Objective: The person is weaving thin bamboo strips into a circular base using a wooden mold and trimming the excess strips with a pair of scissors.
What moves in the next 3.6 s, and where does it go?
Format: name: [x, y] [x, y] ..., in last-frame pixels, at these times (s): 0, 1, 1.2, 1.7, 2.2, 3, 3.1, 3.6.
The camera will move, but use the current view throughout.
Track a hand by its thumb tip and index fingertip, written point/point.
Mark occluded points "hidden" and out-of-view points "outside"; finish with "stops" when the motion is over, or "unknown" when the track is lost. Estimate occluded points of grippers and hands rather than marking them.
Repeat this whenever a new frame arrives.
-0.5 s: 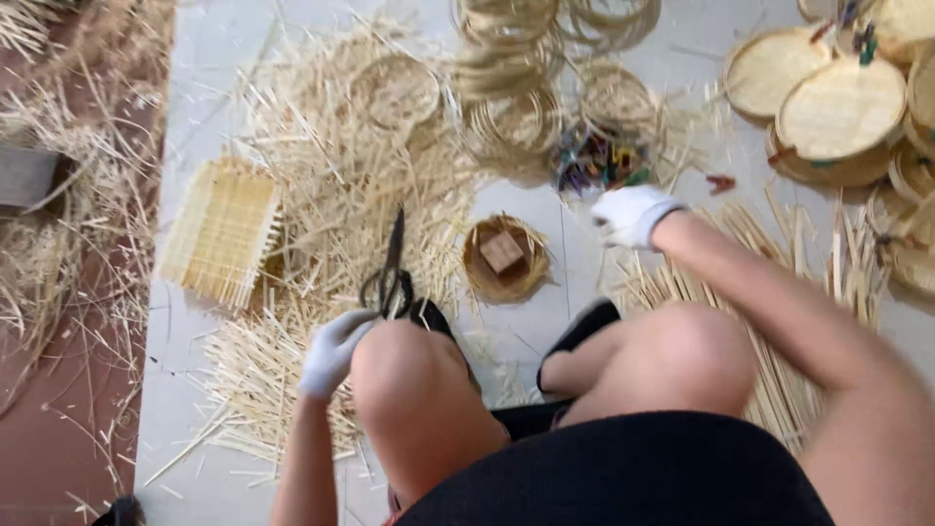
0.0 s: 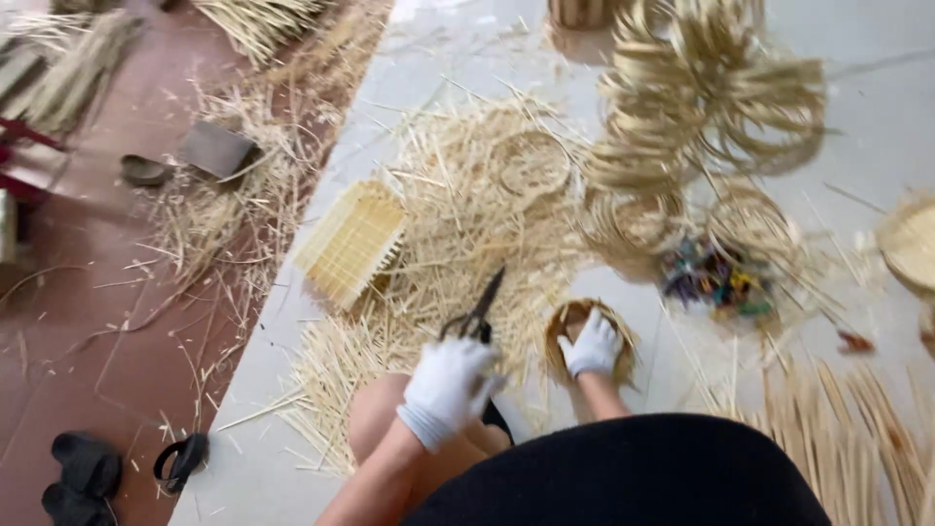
black scissors: [478, 314] [478, 314] [478, 314] [478, 314] [440, 274] [303, 328] [388, 310] [623, 241]
small woven bamboo basket with wooden mold: [586, 339] [632, 299] [588, 360] [533, 309] [533, 309] [643, 290] [638, 279] [658, 219]
left hand: [501, 367]/[498, 344] [522, 440]/[519, 428] [511, 455]/[509, 445] [456, 313]/[456, 311] [459, 315]/[444, 301] [275, 340]/[276, 336] [337, 321]/[336, 314] [524, 348]/[504, 340]
right hand: [559, 342]/[594, 306] [602, 314]/[644, 273] [584, 324]/[602, 277] [580, 364]/[599, 328] [603, 389]/[606, 372] [593, 335]/[586, 330] [587, 330]/[584, 321] [606, 325]/[609, 301]

